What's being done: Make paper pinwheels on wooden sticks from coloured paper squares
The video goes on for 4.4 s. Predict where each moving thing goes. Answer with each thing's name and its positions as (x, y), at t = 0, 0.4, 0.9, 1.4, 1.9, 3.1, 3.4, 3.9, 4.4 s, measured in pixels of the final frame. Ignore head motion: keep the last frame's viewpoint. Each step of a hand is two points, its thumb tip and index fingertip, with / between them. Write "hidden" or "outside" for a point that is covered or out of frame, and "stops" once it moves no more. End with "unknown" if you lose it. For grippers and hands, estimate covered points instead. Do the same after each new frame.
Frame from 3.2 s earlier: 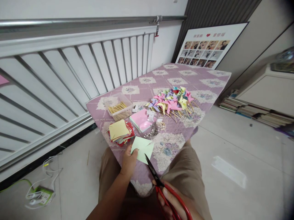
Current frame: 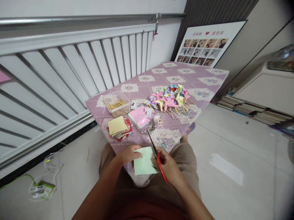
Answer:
light green paper square: (145, 161) (147, 154) (147, 152) (135, 145) (130, 143) (135, 147) (135, 147) (134, 146) (133, 156)
red-handled scissors: (161, 157) (161, 153) (161, 153) (161, 165) (150, 176) (153, 174) (153, 174) (153, 174) (165, 159)
left hand: (141, 156)/(142, 154) (134, 148)/(142, 146) (146, 155)/(146, 151) (135, 148)/(135, 146) (130, 146)/(129, 142) (135, 150)/(134, 141) (135, 150)/(134, 142) (134, 148)/(133, 142) (131, 157)/(134, 148)

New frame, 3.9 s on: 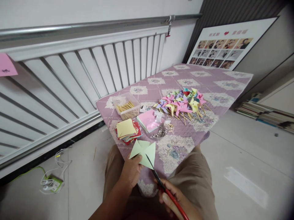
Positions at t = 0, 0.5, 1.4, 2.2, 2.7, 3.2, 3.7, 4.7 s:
light green paper square: (143, 152) (142, 163) (152, 162) (153, 161) (154, 160) (138, 147) (136, 147) (139, 149)
red-handled scissors: (163, 186) (177, 171) (173, 161) (175, 164) (174, 164) (167, 174) (157, 186) (159, 184)
left hand: (143, 155)/(142, 148) (140, 165)/(142, 155) unknown
right hand: (162, 193)/(153, 183) (176, 174)/(169, 162) (161, 162)/(165, 150) (162, 163)/(170, 152) (163, 162)/(168, 151) (168, 185)/(159, 167) (162, 197)/(147, 176) (156, 192)/(148, 177)

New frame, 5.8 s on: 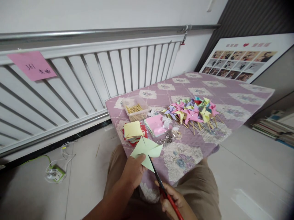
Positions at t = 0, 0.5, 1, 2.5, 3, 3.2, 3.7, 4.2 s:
light green paper square: (147, 152) (145, 154) (154, 171) (155, 161) (143, 151) (143, 150) (145, 153) (146, 154)
red-handled scissors: hidden (183, 183) (173, 172) (179, 175) (160, 195) stops
left hand: (148, 154)/(147, 147) (143, 157)/(144, 150) (150, 166)/(151, 161) (156, 161)/(159, 158) (142, 150)/(142, 144) (142, 151)/(142, 144) (144, 153)/(144, 146) (144, 154)/(146, 149)

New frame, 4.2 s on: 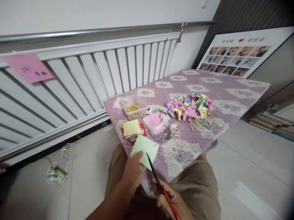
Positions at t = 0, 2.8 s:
red-handled scissors: (161, 188) (186, 145)
right hand: (157, 192)/(151, 180) (184, 150)/(186, 146)

